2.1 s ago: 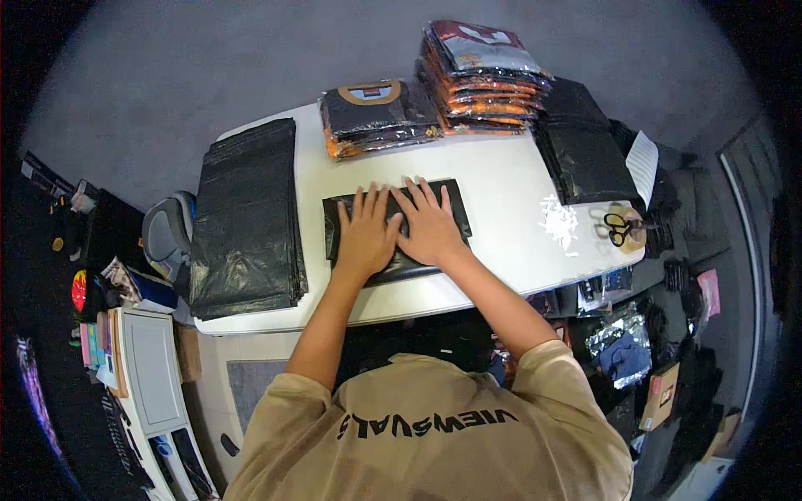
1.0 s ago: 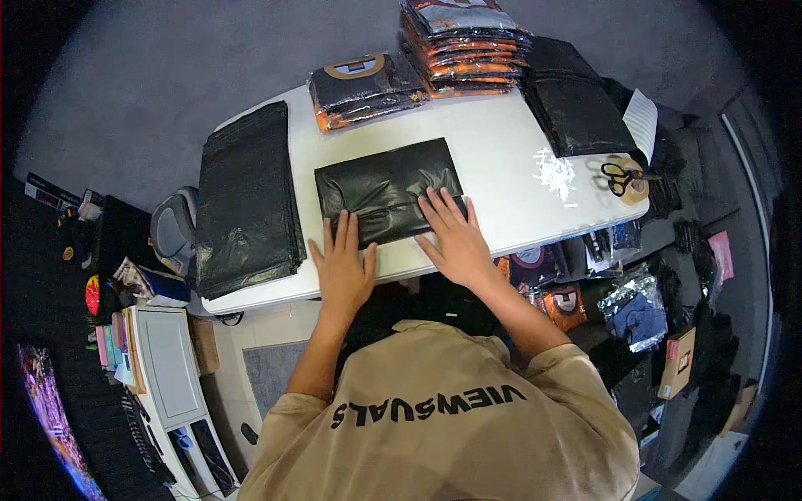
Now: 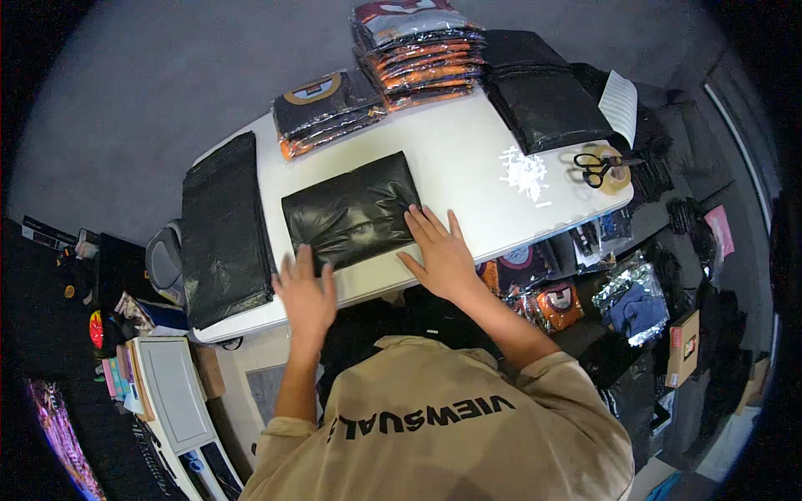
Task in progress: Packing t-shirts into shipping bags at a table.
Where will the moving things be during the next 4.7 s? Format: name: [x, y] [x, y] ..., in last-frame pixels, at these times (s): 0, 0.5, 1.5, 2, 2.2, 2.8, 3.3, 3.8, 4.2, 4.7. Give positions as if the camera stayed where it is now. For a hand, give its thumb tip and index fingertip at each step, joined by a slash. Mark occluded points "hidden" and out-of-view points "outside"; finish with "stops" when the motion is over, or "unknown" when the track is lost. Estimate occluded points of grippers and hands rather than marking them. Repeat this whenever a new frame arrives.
small white paper label: hidden hidden [516, 169] [515, 167] [516, 166] [490, 201] [390, 236] [361, 245] [353, 223] [357, 224]
left hand: [327, 268]/[305, 248] [446, 205]/[445, 195] [506, 173]/[505, 166] [506, 170]/[505, 166] [507, 170]/[506, 166] [463, 201]/[467, 196] [387, 244]/[385, 232] [358, 254]/[353, 247] [349, 232]/[344, 226] [351, 234]/[347, 226]
right hand: [401, 255]/[412, 213] [500, 206]/[503, 190] [522, 175]/[525, 162] [520, 174]/[521, 169] [521, 173]/[523, 169] [501, 211]/[503, 205] [410, 242]/[409, 235] [381, 245]/[380, 240] [386, 232]/[387, 222] [375, 228]/[374, 215]

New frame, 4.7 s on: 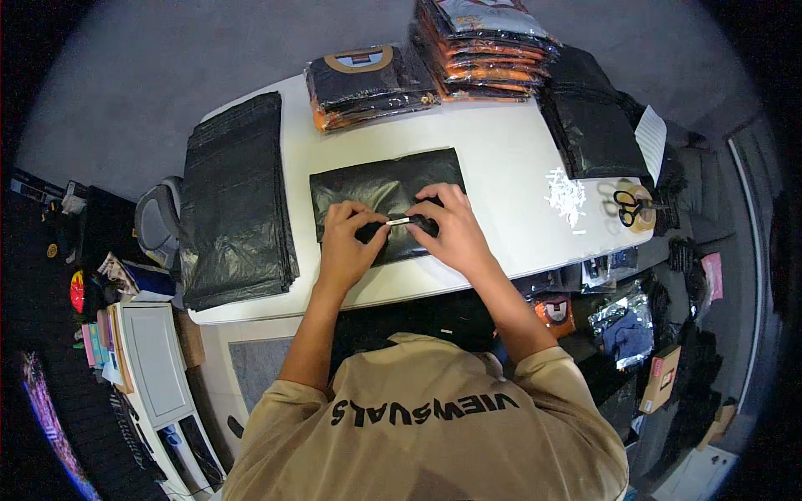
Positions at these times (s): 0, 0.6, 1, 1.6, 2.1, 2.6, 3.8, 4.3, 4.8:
piece of clear tape: hidden hidden hidden hidden [565, 257] [567, 259] [552, 244] [476, 241] [432, 232]
left hand: [386, 229]/[382, 220] [384, 229]/[382, 218] [367, 228]/[365, 221] [514, 272]/[524, 262] [555, 259]/[561, 248] [564, 254]/[568, 248] [547, 239]/[546, 235] [468, 246]/[465, 230] [424, 242]/[421, 223]
right hand: [415, 227]/[416, 213] [416, 227]/[417, 214] [425, 229]/[429, 214] [531, 271]/[491, 249] [567, 270]/[567, 272] [560, 270]/[572, 262] [564, 266]/[578, 256] [484, 244]/[491, 237] [439, 236]/[447, 226]

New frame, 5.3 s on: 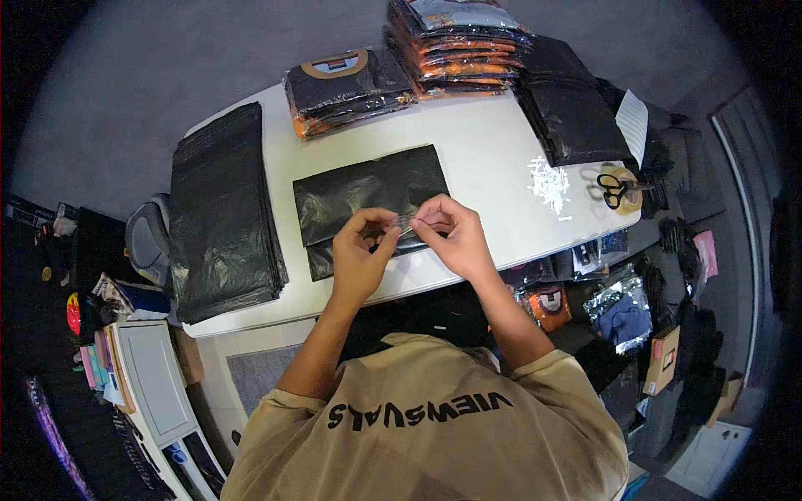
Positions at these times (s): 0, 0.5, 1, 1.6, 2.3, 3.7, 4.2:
piece of clear tape: [405, 223] [394, 225] [390, 225] [381, 211] [383, 222] stops
left hand: [396, 232]/[391, 218] [383, 224]/[381, 219] [381, 224]/[376, 210] [366, 210]/[365, 207] [381, 231]/[372, 213] [383, 230]/[375, 215] [374, 221]/[370, 214]
right hand: [412, 224]/[416, 218] [403, 232]/[409, 208] [401, 232]/[407, 204] [404, 234]/[412, 198] [398, 240]/[397, 228] [399, 239]/[395, 225] [399, 236]/[402, 225]

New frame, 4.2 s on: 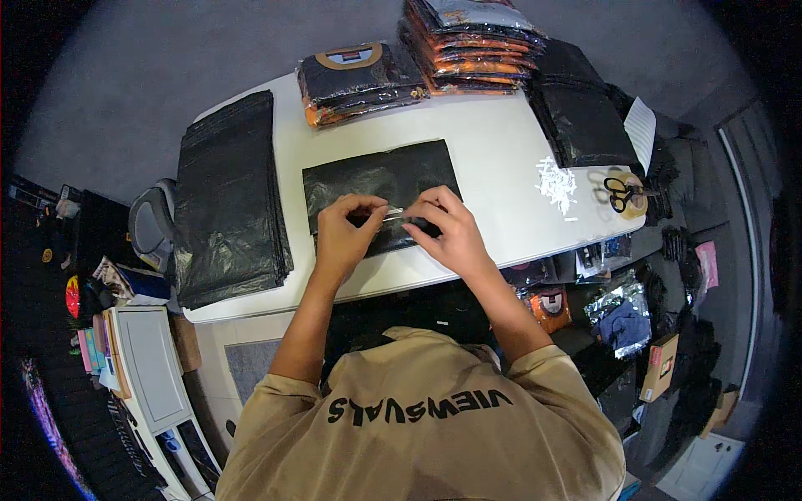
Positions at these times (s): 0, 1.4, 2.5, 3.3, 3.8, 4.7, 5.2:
left hand: [383, 212]/[379, 205] [380, 206]/[380, 197] [381, 211]/[380, 202] [372, 240]/[381, 220] [377, 237]/[367, 207] [403, 255]/[391, 216] [399, 246]/[385, 209]
right hand: [408, 228]/[411, 217] [410, 226]/[407, 218] [411, 226]/[407, 219] [408, 232]/[406, 215] [413, 235]/[418, 199] [406, 256]/[402, 217] [400, 247]/[395, 202]

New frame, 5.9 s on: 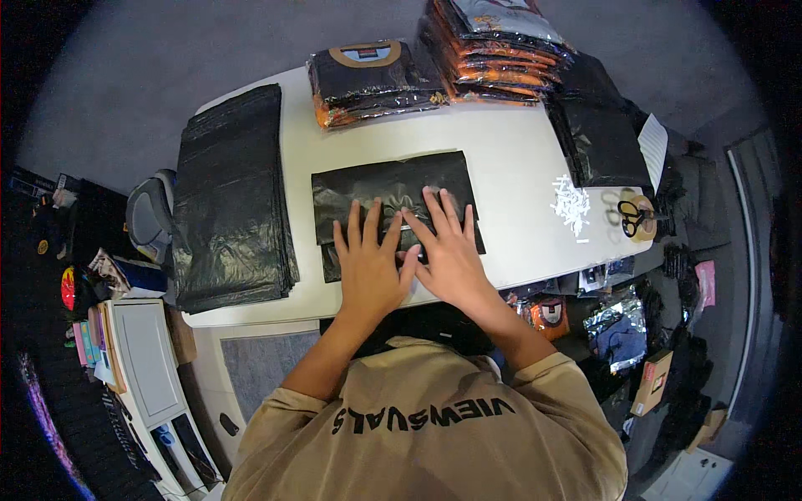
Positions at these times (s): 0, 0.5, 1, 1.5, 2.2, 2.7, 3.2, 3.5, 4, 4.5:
folded black shipping bag parcel: [396, 214] [396, 214] [396, 214] [396, 214] [393, 215] [322, 218] [402, 226] stops
left hand: [410, 249]/[398, 214] [414, 192]/[395, 160] [347, 206]/[321, 179] [319, 221]/[310, 232] [328, 231]/[325, 241] [349, 139]/[348, 152] [374, 197]/[362, 204] [322, 209]/[315, 226] [380, 203]/[362, 180] [342, 212]/[323, 183]
right hand: [404, 254]/[409, 212] [402, 191]/[402, 154] [443, 177]/[449, 148] [422, 204]/[426, 168] [459, 194]/[479, 163] [459, 197]/[452, 176] [473, 194]/[473, 196] [466, 186]/[472, 199] [424, 201]/[435, 173] [436, 206]/[447, 172]

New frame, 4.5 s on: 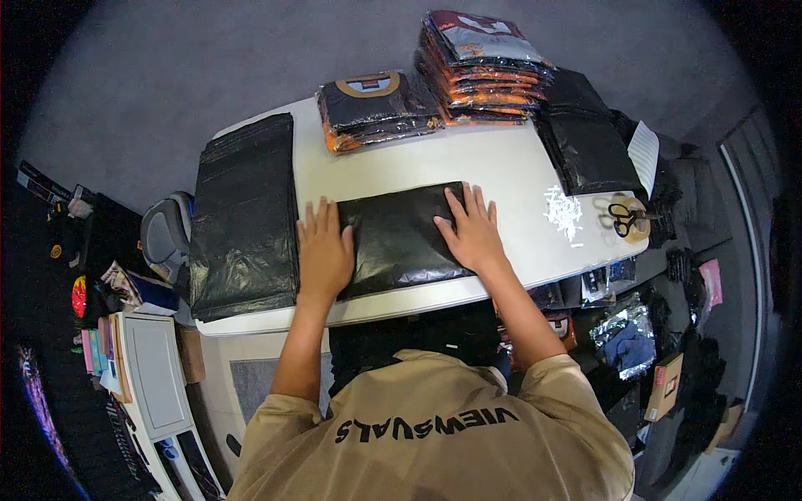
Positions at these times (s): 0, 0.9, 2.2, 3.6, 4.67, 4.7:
left hand: [350, 228]/[331, 202] [406, 253]/[384, 206] [328, 222]/[325, 235] [330, 233]/[321, 252] [334, 217]/[326, 233] [334, 218]/[325, 233]
right hand: [435, 220]/[445, 190] [418, 236]/[423, 201] [469, 205]/[473, 214] [476, 211]/[482, 225] [474, 206]/[482, 219] [475, 206]/[483, 217]

